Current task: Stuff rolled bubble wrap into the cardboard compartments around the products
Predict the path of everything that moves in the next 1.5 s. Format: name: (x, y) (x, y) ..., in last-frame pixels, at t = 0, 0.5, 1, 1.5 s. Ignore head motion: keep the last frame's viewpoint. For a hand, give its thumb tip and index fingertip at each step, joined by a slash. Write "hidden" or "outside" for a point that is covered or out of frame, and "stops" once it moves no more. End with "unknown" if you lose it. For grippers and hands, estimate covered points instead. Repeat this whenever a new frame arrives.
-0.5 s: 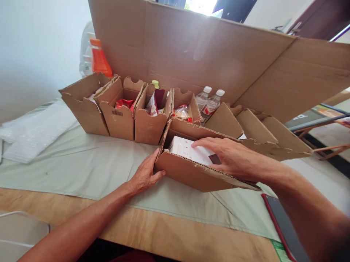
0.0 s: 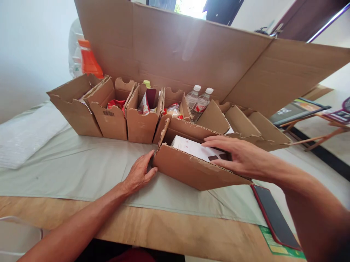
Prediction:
open cardboard bin holding a white product box: (198, 157) (198, 154) (194, 148) (196, 145)
right hand: (213, 158)/(203, 145) (211, 180)/(214, 174) (208, 166)/(208, 162) (180, 188)/(179, 181)

